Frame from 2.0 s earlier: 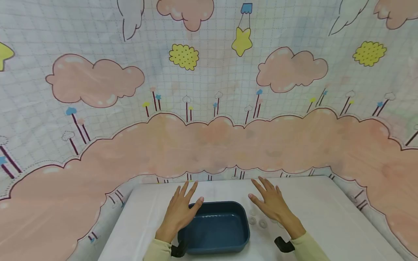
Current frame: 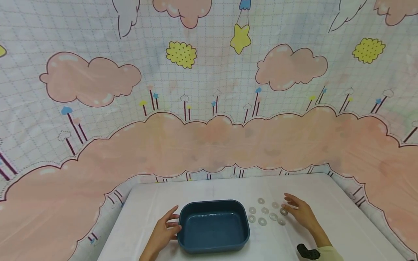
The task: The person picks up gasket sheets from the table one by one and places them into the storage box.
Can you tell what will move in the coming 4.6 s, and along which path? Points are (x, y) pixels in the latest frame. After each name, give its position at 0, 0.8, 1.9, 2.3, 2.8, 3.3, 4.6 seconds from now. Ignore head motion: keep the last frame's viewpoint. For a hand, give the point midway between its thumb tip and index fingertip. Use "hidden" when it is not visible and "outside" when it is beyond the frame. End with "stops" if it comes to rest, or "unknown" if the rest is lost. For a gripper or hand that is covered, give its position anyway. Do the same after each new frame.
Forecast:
silver metal ring gasket: (283, 212) (283, 212) (286, 211) (286, 210) (284, 206) (277, 203) (254, 194)
right hand: (278, 199) (281, 209) (281, 212) (283, 208) (281, 204) (275, 199) (252, 191)

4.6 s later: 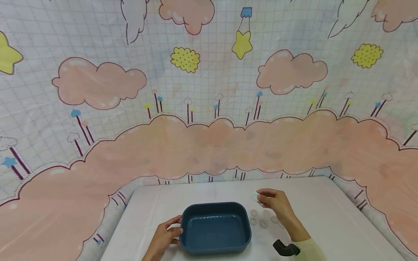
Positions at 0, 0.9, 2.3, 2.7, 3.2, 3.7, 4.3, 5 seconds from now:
silver metal ring gasket: (255, 196) (233, 201) (204, 211) (201, 212) (200, 215) (197, 231) stops
right hand: (254, 193) (230, 199) (202, 209) (199, 210) (199, 209) (203, 206) (216, 202) (243, 197)

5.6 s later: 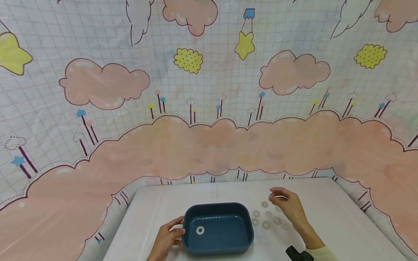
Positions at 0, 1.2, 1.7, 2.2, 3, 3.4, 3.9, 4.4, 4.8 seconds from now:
silver metal ring gasket: (278, 209) (278, 209) (278, 209) (278, 209) (279, 209) (280, 209) (280, 205) (275, 201) (270, 198)
right hand: (266, 193) (280, 200) (278, 204) (277, 207) (275, 210) (278, 209) (277, 204) (272, 199) (267, 196)

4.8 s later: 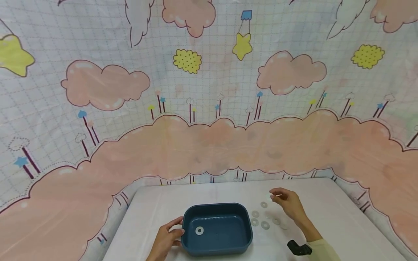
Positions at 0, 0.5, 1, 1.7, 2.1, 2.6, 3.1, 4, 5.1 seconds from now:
silver metal ring gasket: (269, 196) (261, 192) (251, 191) (235, 197) (224, 200) (216, 205) (212, 208) (201, 221) (201, 221)
right hand: (266, 194) (259, 190) (248, 189) (232, 195) (222, 197) (212, 203) (210, 206) (210, 209) (224, 202)

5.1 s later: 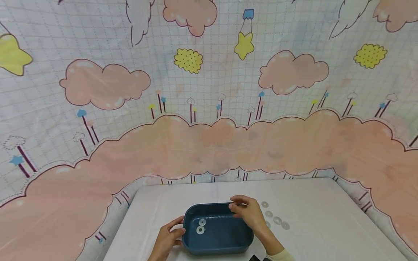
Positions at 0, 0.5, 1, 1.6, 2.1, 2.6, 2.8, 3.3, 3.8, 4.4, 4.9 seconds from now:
right hand: (225, 202) (244, 199) (260, 195) (271, 193) (277, 203) (281, 213) (282, 217) (281, 221) (280, 225) (284, 224) (285, 224)

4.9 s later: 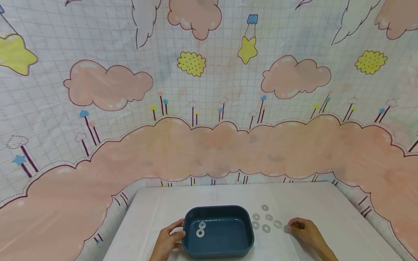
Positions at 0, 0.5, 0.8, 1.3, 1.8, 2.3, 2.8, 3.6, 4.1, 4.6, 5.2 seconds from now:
silver metal ring gasket: (288, 229) (287, 225) (285, 222) (278, 213) (267, 210) (257, 209) (245, 207) (227, 214) (222, 218) (216, 218) (215, 223)
right hand: (285, 227) (283, 223) (281, 220) (274, 210) (265, 207) (254, 206) (242, 204) (224, 211) (217, 215) (213, 216) (213, 217)

